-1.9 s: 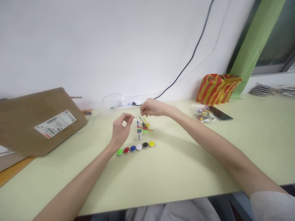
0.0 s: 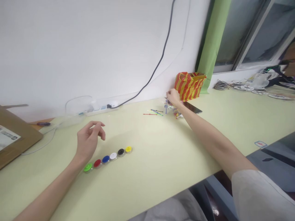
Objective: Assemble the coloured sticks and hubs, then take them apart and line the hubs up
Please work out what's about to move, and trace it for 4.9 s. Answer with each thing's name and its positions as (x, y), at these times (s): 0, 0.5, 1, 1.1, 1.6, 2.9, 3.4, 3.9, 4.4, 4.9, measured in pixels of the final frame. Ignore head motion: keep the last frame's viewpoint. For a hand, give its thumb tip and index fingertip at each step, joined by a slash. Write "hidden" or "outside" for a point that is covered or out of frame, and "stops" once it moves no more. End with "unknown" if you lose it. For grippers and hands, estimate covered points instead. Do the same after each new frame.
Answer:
small model of coloured sticks and hubs: (169, 107) (164, 112) (161, 113) stops
yellow hub: (129, 149) (129, 149) (129, 149) (129, 149) (129, 149) (134, 132) stops
yellow stick: hidden hidden hidden hidden hidden hidden hidden hidden (133, 124) (127, 134)
left hand: (101, 124)/(104, 128) (102, 124)/(105, 128) (103, 124)/(106, 128) (103, 124)/(106, 128) (103, 125)/(105, 128) (132, 135)/(131, 132) (134, 135)/(133, 134) (135, 134)/(133, 135) (134, 135)/(134, 133) (133, 136)/(134, 135)
right hand: (166, 96)/(166, 96) (162, 107)/(161, 107) (159, 105)/(159, 106) (162, 103)/(161, 104) (161, 103)/(159, 100) (151, 114)/(149, 114) (149, 116)/(149, 117) (146, 110)/(146, 111) (130, 126)/(129, 122) (132, 134)/(131, 132)

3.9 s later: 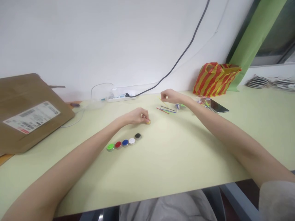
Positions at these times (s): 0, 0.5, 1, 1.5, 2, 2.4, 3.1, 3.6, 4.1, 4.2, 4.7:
yellow hub: (149, 122) (149, 122) (149, 122) (148, 122) (147, 122) (148, 123) (149, 123) (149, 123) (148, 117) stops
yellow stick: hidden (151, 112) (144, 122) (144, 121) (143, 120) (153, 120) (153, 120) hidden hidden hidden (145, 114)
left hand: (151, 123)/(149, 123) (150, 124)/(150, 122) (149, 124)/(149, 123) (149, 126)/(150, 122) (147, 120)/(145, 123) (149, 123)/(146, 125) (149, 124)/(146, 125) (149, 125)/(145, 124) (150, 119)/(148, 118) (150, 117)/(147, 116) (146, 117)/(147, 115)
right hand: (164, 102)/(164, 102) (148, 114)/(147, 110) (149, 123)/(148, 121) (147, 123)/(151, 117) (147, 122)/(151, 117) (147, 124)/(152, 118) (147, 124)/(150, 120) (149, 124)/(150, 123) (148, 118)/(148, 117) (149, 117)/(148, 116) (149, 116)/(148, 116)

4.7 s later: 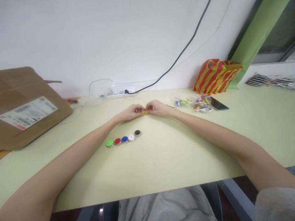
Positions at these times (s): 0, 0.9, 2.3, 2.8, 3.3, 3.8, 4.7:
black hub: (137, 133) (137, 133) (139, 133) (152, 117) (150, 117) (149, 115) (149, 114)
left hand: (145, 115)/(146, 112) (145, 115)/(147, 112) (142, 117)/(148, 113) (147, 116)/(149, 113) (149, 119)/(149, 115) (151, 118)/(150, 113) (151, 116)/(150, 112)
right hand: (148, 113)/(147, 113) (148, 113)/(148, 113) (139, 131)/(142, 135) (153, 116)/(152, 117) (152, 116)/(150, 116) (163, 106)/(159, 106) (166, 103)/(165, 104)

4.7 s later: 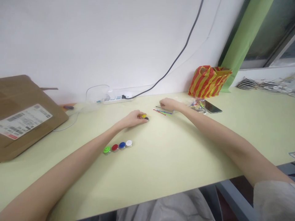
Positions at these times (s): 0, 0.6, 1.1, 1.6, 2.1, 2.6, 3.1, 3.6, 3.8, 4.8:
black stick: (162, 107) (146, 113) (146, 116) (145, 118) hidden hidden hidden hidden hidden (150, 118)
left hand: (149, 121)/(147, 116) (149, 121)/(148, 121) (149, 121)/(148, 120) (148, 123)/(145, 122) stops
right hand: (163, 107)/(162, 108) (148, 117)/(148, 113) (150, 116)/(151, 114) (148, 118)/(148, 117) (147, 119)/(145, 119) (149, 119)/(146, 121) (150, 121)/(149, 122) (148, 122)/(148, 122) (149, 122)/(147, 122) (130, 142)/(135, 144)

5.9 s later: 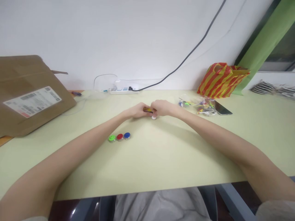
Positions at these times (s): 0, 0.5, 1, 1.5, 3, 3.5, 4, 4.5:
left hand: (153, 116)/(155, 114) (154, 115)/(155, 113) (153, 117)/(153, 116) (150, 115)/(150, 115) (151, 117)/(154, 104) (154, 115)/(154, 106) (155, 115)/(151, 107) (155, 115)/(151, 106)
right hand: (154, 118)/(155, 115) (154, 118)/(156, 115) (152, 115)/(150, 111) (153, 113)/(152, 115) (153, 115)/(153, 116) (155, 113)/(152, 116) (172, 103)/(169, 103) (172, 107)/(170, 108)

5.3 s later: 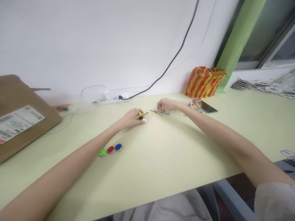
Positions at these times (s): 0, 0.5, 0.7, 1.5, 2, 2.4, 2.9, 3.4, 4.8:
white stick: hidden hidden hidden (151, 118) (152, 120) (156, 119) (152, 113) (141, 118) (146, 116)
left hand: (146, 122)/(143, 115) (147, 122)/(144, 116) (147, 122)/(144, 116) (147, 122)/(143, 117) (147, 122)/(143, 116) (146, 120)/(144, 115) (144, 119)/(144, 115) (142, 120)/(144, 114) (143, 120)/(140, 122)
right hand: (161, 111)/(159, 111) (157, 110)/(156, 111) (157, 109)/(156, 111) (149, 114)/(146, 114) (154, 120)/(152, 120) (156, 119)/(155, 118) (150, 113)/(148, 114) (145, 117)/(145, 117) (143, 119)/(148, 117)

